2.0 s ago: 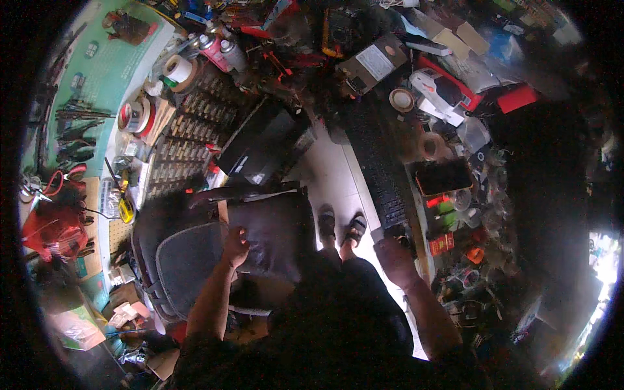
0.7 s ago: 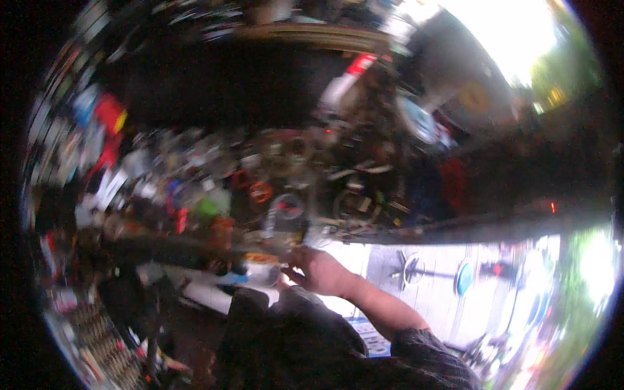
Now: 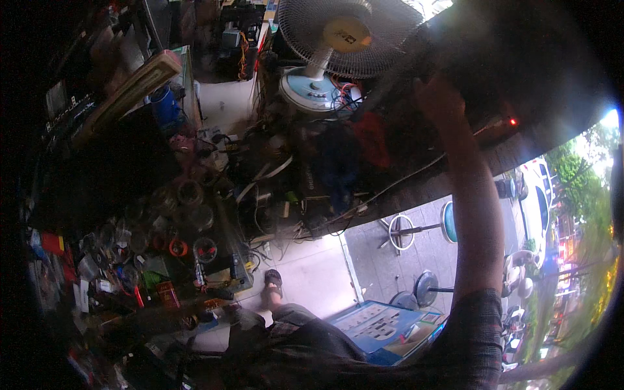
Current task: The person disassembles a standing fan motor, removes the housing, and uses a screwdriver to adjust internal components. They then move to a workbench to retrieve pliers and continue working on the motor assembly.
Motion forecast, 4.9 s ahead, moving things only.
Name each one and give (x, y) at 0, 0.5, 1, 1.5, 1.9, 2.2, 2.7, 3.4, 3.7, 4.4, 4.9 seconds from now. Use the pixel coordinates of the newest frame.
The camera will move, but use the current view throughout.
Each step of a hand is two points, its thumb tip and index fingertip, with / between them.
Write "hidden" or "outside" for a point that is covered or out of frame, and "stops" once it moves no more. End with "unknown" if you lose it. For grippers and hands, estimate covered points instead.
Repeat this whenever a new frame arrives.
left hand: (222, 340)/(220, 341) (223, 341)/(222, 343) (225, 354)/(227, 358) (263, 376)/(266, 375) (287, 381)/(288, 380) outside outside stops
right hand: (419, 81)/(438, 81) (430, 65)/(442, 74) (442, 78)/(445, 79) (258, 292)/(256, 284) (224, 367)/(217, 362) (196, 389)/(189, 382) outside/(164, 389) (114, 374)/(111, 372) (104, 368)/(100, 365) (108, 369)/(105, 364) (108, 368)/(107, 363)

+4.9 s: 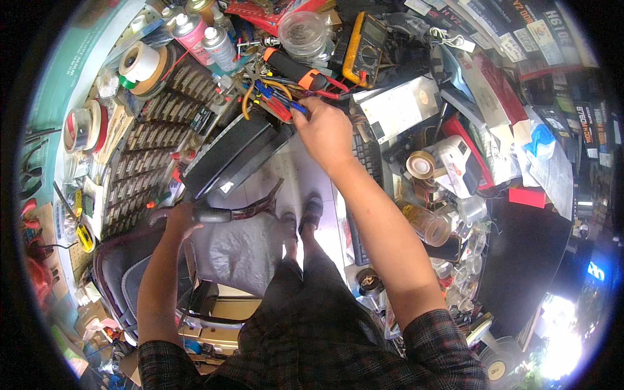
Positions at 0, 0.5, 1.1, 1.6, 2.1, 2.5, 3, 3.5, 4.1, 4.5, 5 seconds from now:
bent-tip metal tweezers: hidden hidden (299, 109) (303, 113) (319, 120) (320, 169) (295, 230) (293, 229) (207, 193) (217, 192) (227, 192)
left hand: (200, 227)/(192, 213) (200, 228)/(192, 212) (201, 226)/(191, 211) (199, 227)/(190, 211) (199, 224)/(188, 209) (241, 218)/(242, 212) (263, 220)/(272, 202) (270, 217)/(284, 209) (210, 195)/(210, 196) (224, 200)/(223, 206) (233, 196)/(230, 202)
right hand: (296, 111)/(302, 107) (302, 111)/(312, 111) (309, 121)/(316, 118) (325, 129)/(329, 129) (346, 137)/(342, 145) (353, 200)/(350, 203) (326, 254)/(324, 255) (315, 255)/(313, 257) (314, 155)/(312, 156) (309, 135)/(308, 139) (311, 109)/(313, 121)

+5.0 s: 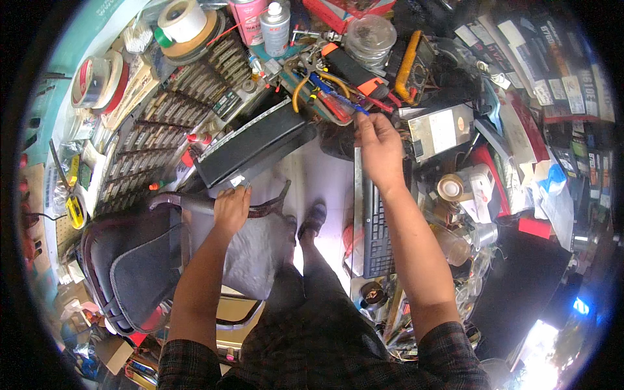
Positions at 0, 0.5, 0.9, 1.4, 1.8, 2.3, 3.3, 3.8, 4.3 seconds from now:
bent-tip metal tweezers: (242, 185) (245, 188) (247, 188) (237, 184) (324, 292) (348, 330) (334, 373) (318, 376) (324, 385)
left hand: (248, 190)/(243, 196) (250, 190)/(243, 197) (250, 191)/(243, 198) (240, 186)/(236, 196) (325, 269)/(335, 266) (265, 305)/(259, 303) (340, 352)/(344, 346) (348, 317)/(347, 310) (359, 355)/(359, 350)
right hand: (360, 114)/(358, 127) (342, 117)/(353, 112) (361, 109)/(368, 109) (289, 274)/(289, 266) (327, 299)/(333, 278) (345, 339)/(349, 329) (337, 375)/(330, 370) (320, 378)/(315, 373) (328, 389)/(324, 380)

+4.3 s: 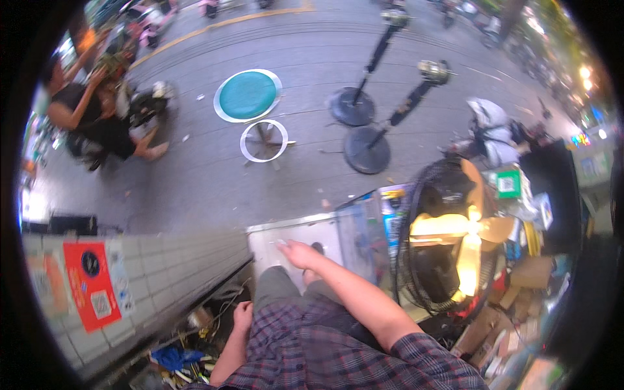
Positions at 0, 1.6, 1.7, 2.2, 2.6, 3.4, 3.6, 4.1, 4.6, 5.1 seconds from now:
bent-tip metal tweezers: (284, 246) (382, 146) (381, 145) (412, 112) (427, 107) (435, 95) stops
left hand: (250, 304)/(249, 303) (259, 151)/(257, 150) (256, 147)/(256, 142) (370, 97)/(370, 91) (416, 90)/(420, 83) (425, 82)/(431, 79) (427, 83)/(432, 80) stops
right hand: (278, 243)/(284, 244) (380, 144)/(379, 150) (381, 143)/(377, 148) (411, 111)/(406, 114) (427, 107)/(421, 109) (435, 95)/(431, 96) (434, 95)/(431, 95) (436, 95)/(432, 93) (439, 96)/(432, 97) (434, 93)/(430, 96)

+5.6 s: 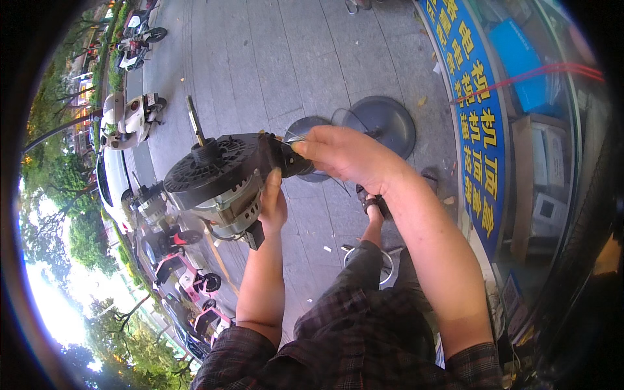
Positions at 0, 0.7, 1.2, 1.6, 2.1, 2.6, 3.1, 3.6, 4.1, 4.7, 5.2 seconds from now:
bent-tip metal tweezers: (294, 140) (308, 135) (313, 139) (290, 129) (288, 128) (287, 126) (301, 124) (295, 130) (301, 142) (294, 144) (291, 143)
left hand: (276, 171)/(261, 144) (275, 169)/(258, 147) (269, 164)/(256, 137) (274, 162)/(262, 137) (276, 161)/(267, 138) (273, 160)/(264, 137) (276, 159)/(263, 133) (276, 178)/(255, 122) (229, 141)/(249, 110) (230, 121)/(272, 127) (228, 121)/(270, 128)
right hand: (297, 147)/(307, 165) (314, 140)/(313, 139) (309, 149)/(317, 135) (281, 135)/(283, 128) (281, 136)/(285, 130) (281, 134)/(285, 134) (291, 131)/(294, 124) (307, 146)/(309, 131) (301, 150)/(302, 135) (298, 154)/(297, 138) (298, 153)/(295, 137)

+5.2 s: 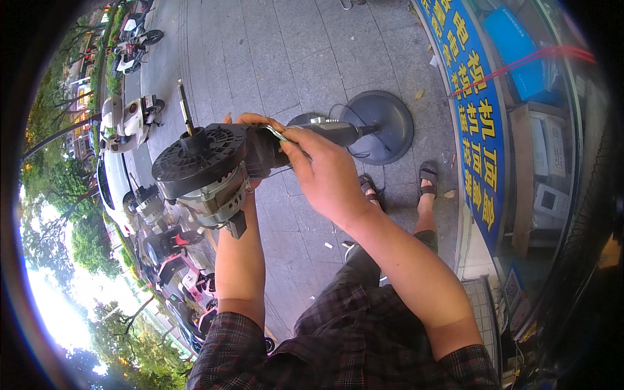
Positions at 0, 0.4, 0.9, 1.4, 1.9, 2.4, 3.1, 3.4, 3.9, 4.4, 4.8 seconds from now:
bent-tip metal tweezers: (283, 137) (285, 138) (285, 137) (284, 135) (285, 135) (294, 130) (415, 206) (464, 205) (446, 246) (459, 234) (400, 208)
left hand: (220, 118)/(262, 123) (223, 118)/(264, 125) (223, 119)/(263, 124) (225, 119)/(263, 124) (225, 120)/(260, 119) (225, 118)/(264, 108) (397, 193)/(409, 186) (459, 169)/(456, 174) unknown
right hand: (289, 147)/(287, 131) (291, 146)/(289, 130) (291, 146)/(290, 128) (291, 145)/(289, 126) (293, 143)/(291, 129) (302, 141)/(291, 148) (423, 219)/(413, 209) (468, 224)/(454, 210) (452, 259)/(443, 245) (461, 250)/(454, 235) (401, 219)/(404, 202)

